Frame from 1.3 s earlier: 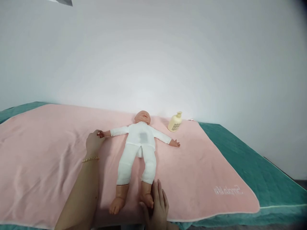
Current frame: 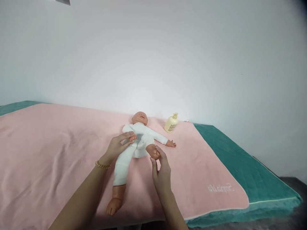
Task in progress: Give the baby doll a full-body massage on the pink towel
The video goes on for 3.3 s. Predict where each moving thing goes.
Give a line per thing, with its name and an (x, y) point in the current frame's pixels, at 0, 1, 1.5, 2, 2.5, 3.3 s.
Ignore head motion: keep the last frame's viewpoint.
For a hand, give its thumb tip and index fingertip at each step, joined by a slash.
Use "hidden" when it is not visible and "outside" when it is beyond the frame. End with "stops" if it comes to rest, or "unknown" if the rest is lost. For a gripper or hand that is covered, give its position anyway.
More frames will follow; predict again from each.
left hand: (133, 141)/(134, 134) (103, 127)/(99, 124) (99, 133)/(101, 130) unknown
right hand: (155, 158)/(156, 147) (154, 187)/(158, 173) (150, 202)/(154, 189) (150, 203)/(151, 191) (158, 178)/(163, 166) (152, 162)/(153, 151)

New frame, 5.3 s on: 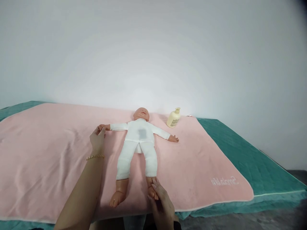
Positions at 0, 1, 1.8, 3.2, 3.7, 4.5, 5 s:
left hand: (106, 128)/(105, 127) (132, 137)/(133, 130) (129, 132)/(128, 126) (100, 131)/(102, 129) (101, 127)/(104, 126) (132, 135)/(132, 128) (130, 133)/(131, 128)
right hand: (153, 195)/(153, 186) (155, 158)/(157, 149) (158, 166)/(157, 159) (155, 194)/(154, 181) (163, 186)/(163, 171) (157, 157)/(159, 145) (158, 158)/(161, 146)

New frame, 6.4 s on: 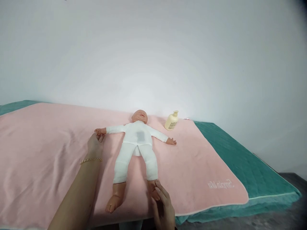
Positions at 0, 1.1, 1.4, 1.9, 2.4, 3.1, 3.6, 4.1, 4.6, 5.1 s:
left hand: (99, 133)/(98, 131) (120, 130)/(118, 125) (128, 137)/(127, 131) (130, 139)/(130, 133) (115, 127)/(113, 123) (97, 133)/(99, 131) (98, 133)/(98, 131) (110, 126)/(109, 123) (130, 137)/(128, 131) (131, 139)/(131, 132)
right hand: (156, 200)/(156, 188) (160, 165)/(163, 154) (156, 159)/(159, 150) (154, 158)/(157, 149) (158, 169)/(161, 159) (154, 196)/(156, 184) (153, 199)/(154, 187) (162, 183)/(162, 174) (156, 158)/(156, 150) (155, 160)/(155, 151)

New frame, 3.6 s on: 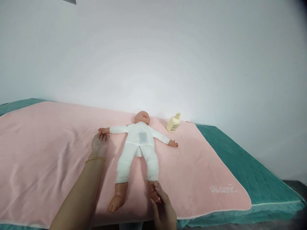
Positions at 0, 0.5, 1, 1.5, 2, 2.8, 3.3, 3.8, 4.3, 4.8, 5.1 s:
left hand: (101, 133)/(101, 131) (114, 127)/(113, 123) (133, 138)/(131, 131) (134, 140)/(134, 133) (123, 131)/(121, 126) (102, 132)/(104, 131) (103, 131)/(104, 129) (114, 127)/(113, 123) (131, 136)/(131, 129) (134, 139)/(136, 133) (132, 137)/(133, 130)
right hand: (154, 201)/(156, 188) (164, 185)/(164, 175) (158, 160)/(159, 152) (157, 161)/(158, 153) (160, 170)/(165, 158) (154, 201)/(154, 188) (154, 200)/(153, 189) (163, 180)/(161, 170) (156, 158)/(155, 148) (153, 157)/(152, 149) (154, 160)/(154, 151)

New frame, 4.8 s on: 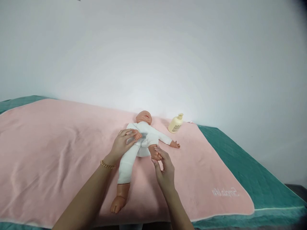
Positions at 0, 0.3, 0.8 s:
left hand: (136, 140)/(138, 133) (134, 137)/(135, 130) (122, 128)/(122, 124)
right hand: (155, 158)/(155, 150) (157, 161)/(157, 152) (161, 183)/(160, 172)

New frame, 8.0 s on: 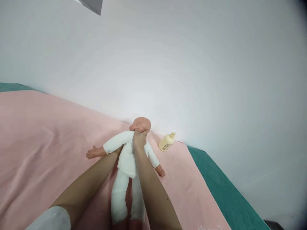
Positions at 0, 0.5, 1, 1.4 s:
right hand: (137, 129)/(149, 129) (134, 130)/(143, 131) (144, 140)/(140, 139) (144, 166)/(137, 168)

